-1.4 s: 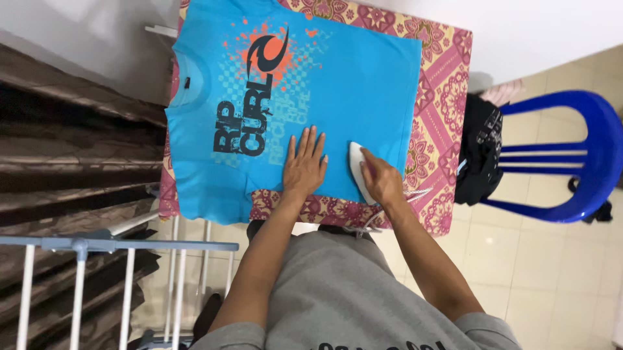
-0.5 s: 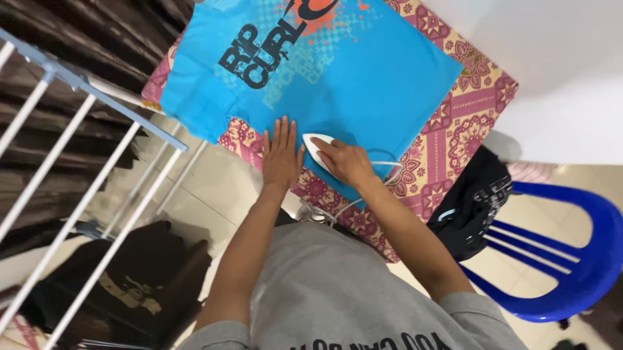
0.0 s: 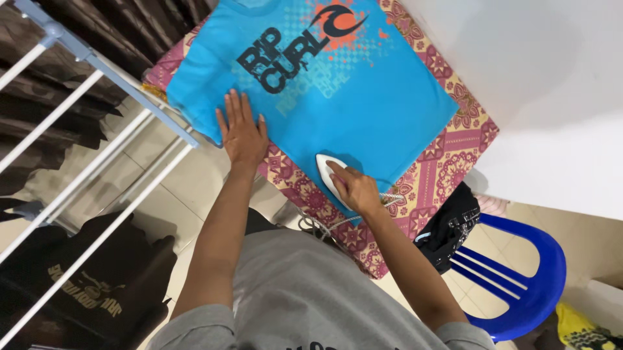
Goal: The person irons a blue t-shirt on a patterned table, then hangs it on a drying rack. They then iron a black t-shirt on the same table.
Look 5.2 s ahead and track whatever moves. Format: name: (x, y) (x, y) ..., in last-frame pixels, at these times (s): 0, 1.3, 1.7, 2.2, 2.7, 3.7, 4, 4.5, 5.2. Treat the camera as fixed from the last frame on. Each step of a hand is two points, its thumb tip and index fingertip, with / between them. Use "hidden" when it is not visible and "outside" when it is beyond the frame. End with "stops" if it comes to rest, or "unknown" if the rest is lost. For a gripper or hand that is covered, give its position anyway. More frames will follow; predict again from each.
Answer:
white and pink iron: (335, 179) (267, 111) (292, 141) (234, 63) (267, 99) (323, 120) (335, 133) (365, 141) (387, 140)
left hand: (261, 116)/(242, 93) (257, 124)/(241, 98) (231, 87)/(226, 71) (228, 85)/(211, 62) (229, 83)/(211, 60) (286, 105)/(279, 77) (293, 107)/(280, 78) (334, 135)/(346, 113) (360, 130)/(370, 108)
right hand: (332, 176)/(328, 162) (261, 100)/(257, 83) (290, 136)/(286, 120) (229, 52)/(220, 35) (265, 94)/(261, 76) (323, 114)/(329, 99) (337, 123)/(346, 111) (376, 134)/(387, 129) (399, 133)/(409, 127)

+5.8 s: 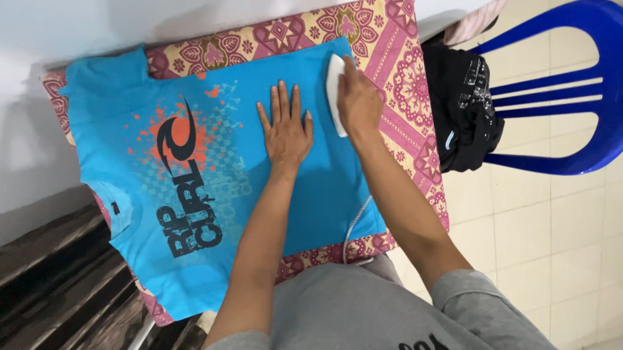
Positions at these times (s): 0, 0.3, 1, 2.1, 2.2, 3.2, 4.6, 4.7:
blue printed t-shirt: (224, 170) (224, 170) (224, 170) (233, 279) (240, 328) outside outside outside
white and pink iron: (339, 95) (402, 110) (414, 147) stops
left hand: (308, 114)/(294, 86) (309, 114)/(294, 87) (274, 193)/(253, 176) (125, 325)/(112, 320) outside outside outside outside
right hand: (341, 75)/(347, 55) (412, 103)/(418, 99) (408, 169)/(411, 162) (189, 237)/(126, 239) (187, 256)/(103, 278) outside outside outside

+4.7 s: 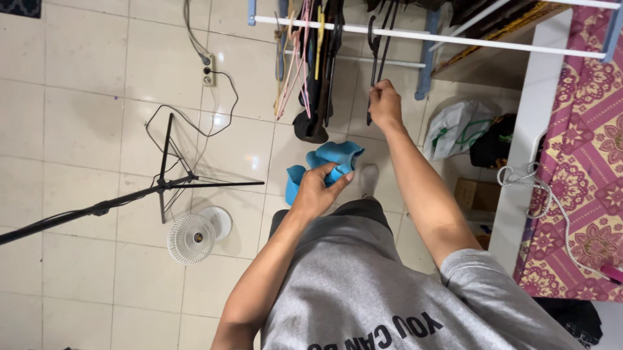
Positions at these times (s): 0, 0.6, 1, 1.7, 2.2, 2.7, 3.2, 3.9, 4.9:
blue printed t-shirt: (326, 165) (329, 161) (320, 165) (355, 167) (425, 212) (427, 228) (371, 195) (369, 201) (375, 204)
black plastic hanger: hidden hidden (334, 56) (403, 131) (456, 162) (619, 173) (586, 186) (569, 191) (477, 138)
left hand: (351, 176)/(344, 177) (346, 166)/(340, 171) (340, 173)/(332, 177) (379, 153)/(362, 164) (442, 199)/(421, 200) (443, 202)/(431, 198) (384, 193)/(395, 179) (361, 199)/(377, 174) (382, 195)/(389, 185)
right hand: (371, 87)/(373, 90) (365, 93)/(370, 85) (334, 96)/(339, 82) (426, 174)/(417, 142) (466, 204)/(504, 171) (614, 174)/(598, 166) (582, 205)/(569, 198) (558, 187)/(542, 171) (506, 145)/(489, 138)

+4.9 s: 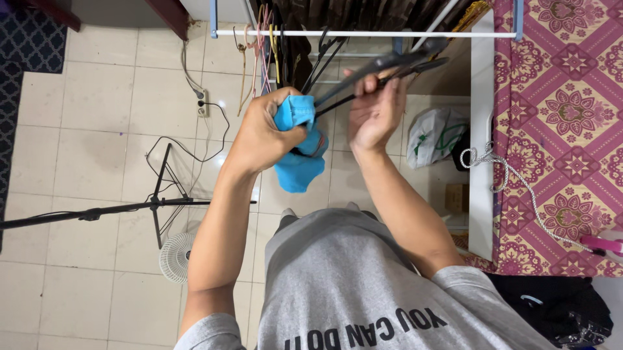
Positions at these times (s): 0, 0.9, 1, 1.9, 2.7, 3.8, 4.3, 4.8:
blue printed t-shirt: (300, 144) (297, 144) (297, 144) (326, 132) (331, 145) (307, 138) (302, 157) (280, 178)
black plastic hanger: (375, 78) (328, 104) (326, 105) (358, 112) (347, 126) (301, 102) (310, 163) (289, 181)
left hand: (301, 131)/(302, 119) (276, 142)/(283, 117) (271, 140)/(280, 118) (268, 108)/(270, 107) (297, 129)/(296, 131) (285, 117)/(276, 114) (292, 183)/(284, 180) (284, 196)/(280, 198)
right hand: (398, 79)/(385, 77) (356, 95)/(347, 98) (363, 96)/(356, 99) (401, 122)/(407, 118) (367, 130)/(372, 124) (363, 117)/(365, 98) (344, 146)/(342, 137) (321, 168)/(319, 158)

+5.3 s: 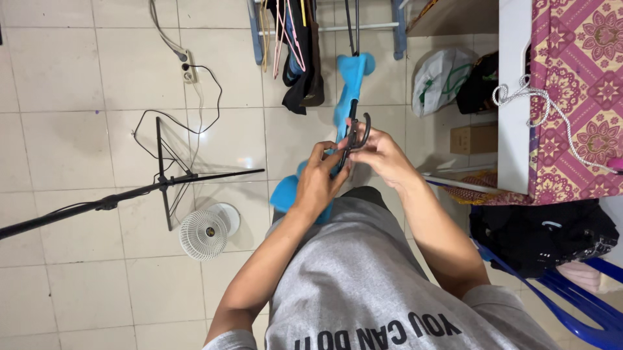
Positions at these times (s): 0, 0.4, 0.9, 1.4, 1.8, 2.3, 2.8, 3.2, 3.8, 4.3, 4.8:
blue printed t-shirt: (341, 131) (339, 116) (332, 132) (341, 134) (363, 99) (374, 90) (350, 69) (325, 46) (321, 57) (324, 41) (324, 41)
black plastic hanger: (350, 141) (353, 122) (335, 113) (359, 106) (384, 88) (395, 69) (358, 22) outside (324, 7) stops
black plastic hanger: (353, 24) (353, 24) (353, 24) (353, 24) outside outside (330, 24) (330, 41) (326, 37) (335, 34) (376, 41)
left hand: (348, 167)/(344, 153) (357, 187)/(343, 167) (358, 178)/(341, 160) (331, 68)/(327, 57) (343, 26)/(336, 9) (352, 41)/(351, 40) (339, 105)/(338, 100) (338, 100)/(337, 97) (334, 101)/(334, 97) (339, 105)/(339, 102) (375, 100)/(370, 88)
right hand: (351, 152)/(345, 124) (354, 120)/(349, 119) (331, 105)/(329, 111) (362, 102)/(361, 108) (389, 86)/(386, 78) (399, 65)/(396, 61) (361, 17)/(361, 5) outside outside (344, 29)/(345, 14) (367, 93)/(371, 77)

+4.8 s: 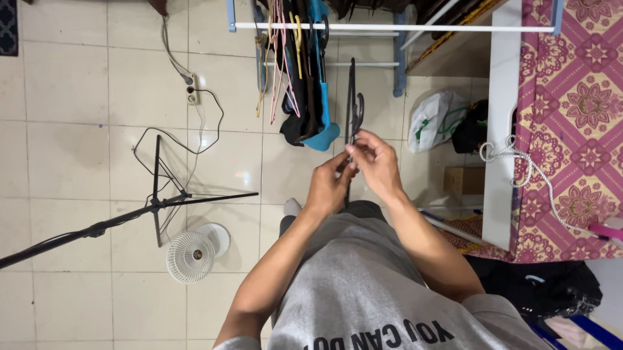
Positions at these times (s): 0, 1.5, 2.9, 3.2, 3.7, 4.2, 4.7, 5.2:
black plastic hanger: (319, 53) (319, 53) (319, 53) (319, 53) (322, 47) (322, 46) (322, 32) (309, 37)
black plastic hanger: (352, 122) (349, 35) outside stops
left hand: (356, 163)/(354, 148) (322, 106)/(318, 101) (325, 119)/(319, 116) (323, 117)/(318, 116) (302, 82)/(294, 69) (296, 86)/(290, 71) (290, 79)/(290, 68) (283, 30)/(282, 6)
right hand: (351, 150)/(357, 134) (338, 63)/(342, 54) (312, 39)/(312, 9) (310, 37)/(307, 13) (325, 69)/(330, 57) (321, 73)/(323, 66) (321, 49)/(327, 44) (307, 39)/(305, 9)

